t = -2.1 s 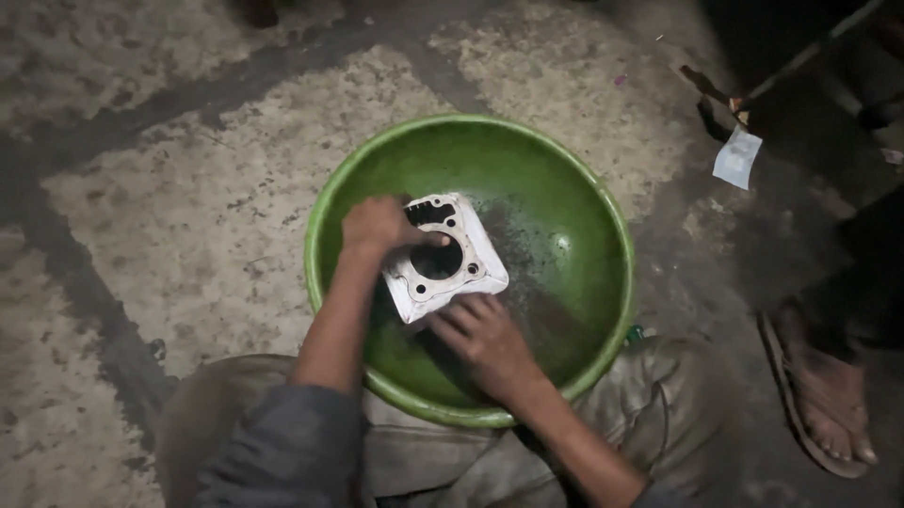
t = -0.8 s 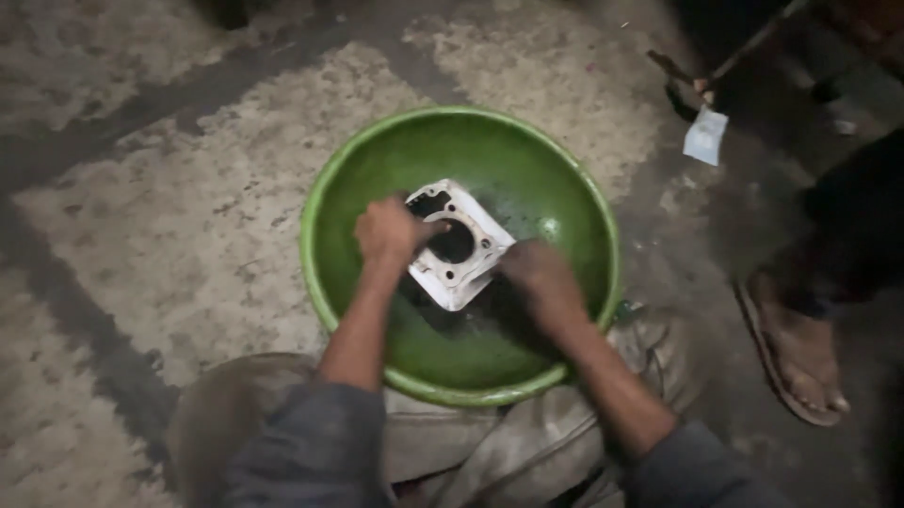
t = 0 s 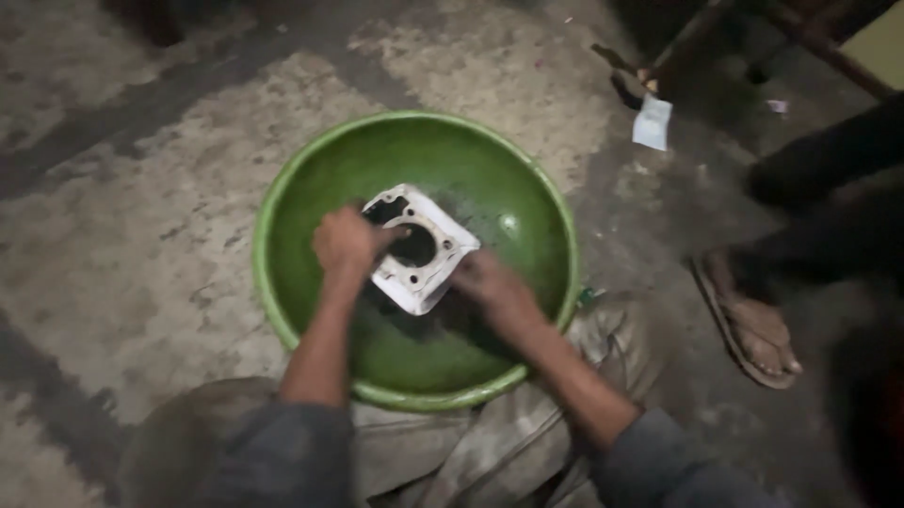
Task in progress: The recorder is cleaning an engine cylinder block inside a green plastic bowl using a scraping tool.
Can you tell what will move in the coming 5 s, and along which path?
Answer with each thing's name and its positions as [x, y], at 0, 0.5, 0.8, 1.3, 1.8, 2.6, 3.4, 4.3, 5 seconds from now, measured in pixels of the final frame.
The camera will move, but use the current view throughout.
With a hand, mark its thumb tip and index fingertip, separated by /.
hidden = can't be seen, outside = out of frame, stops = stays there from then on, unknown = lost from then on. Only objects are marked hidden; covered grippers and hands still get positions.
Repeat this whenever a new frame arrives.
thin metal scraping tool: [446, 282] [437, 294] [454, 269] [448, 285] [442, 300] [452, 295] [444, 299] [474, 255] [426, 305]
right hand: [468, 278]/[456, 263] [474, 291]/[450, 277] [472, 290]/[453, 272] [465, 280]/[449, 266] [475, 292]/[454, 280] [489, 283]/[469, 271] [470, 287]/[460, 276] [481, 272]/[472, 263] [470, 284]/[456, 270]

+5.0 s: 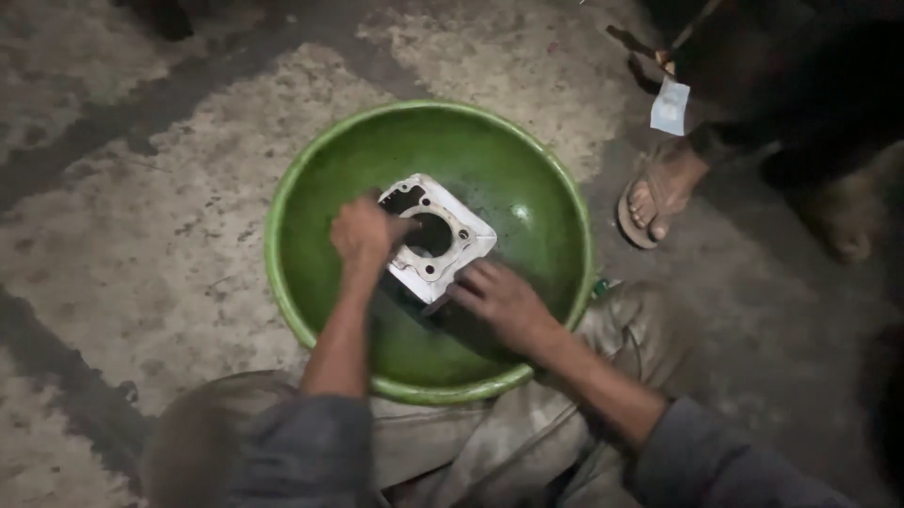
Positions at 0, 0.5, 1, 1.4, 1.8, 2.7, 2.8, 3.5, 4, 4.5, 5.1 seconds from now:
thin metal scraping tool: [438, 302] [469, 266] [490, 252] [466, 263] [469, 260] [463, 282] [455, 297] [470, 272] [454, 288] [479, 259] [469, 269]
right hand: [482, 282]/[468, 268] [486, 280]/[472, 258] [500, 275]/[482, 260] [501, 268]/[477, 252] [497, 274]/[475, 252] [494, 289]/[477, 271] [493, 295]/[472, 279] [499, 285]/[475, 261] [493, 289]/[465, 273] [491, 269]/[484, 248] [481, 285]/[470, 268]

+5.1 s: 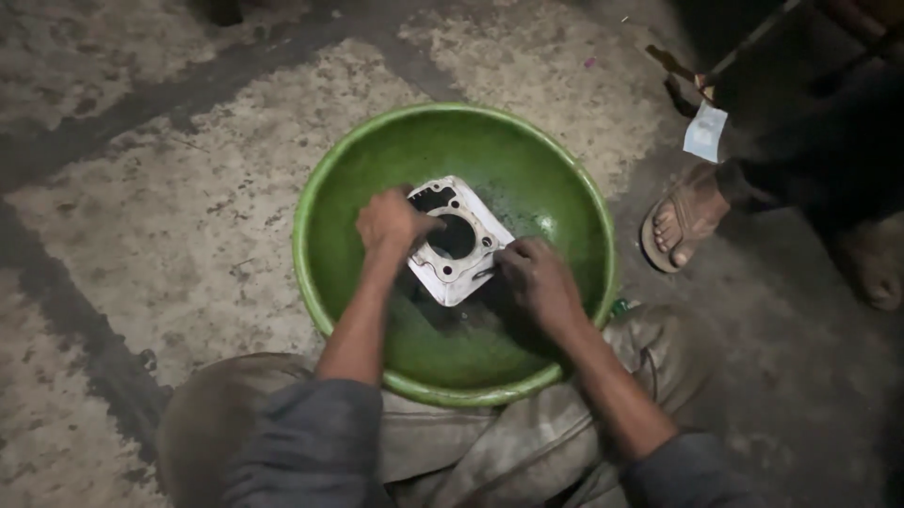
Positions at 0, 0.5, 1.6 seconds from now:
thin metal scraping tool: [486, 271] [455, 287] hidden
right hand: [497, 288]/[487, 270] [491, 303]/[467, 279] [524, 338]/[517, 312]

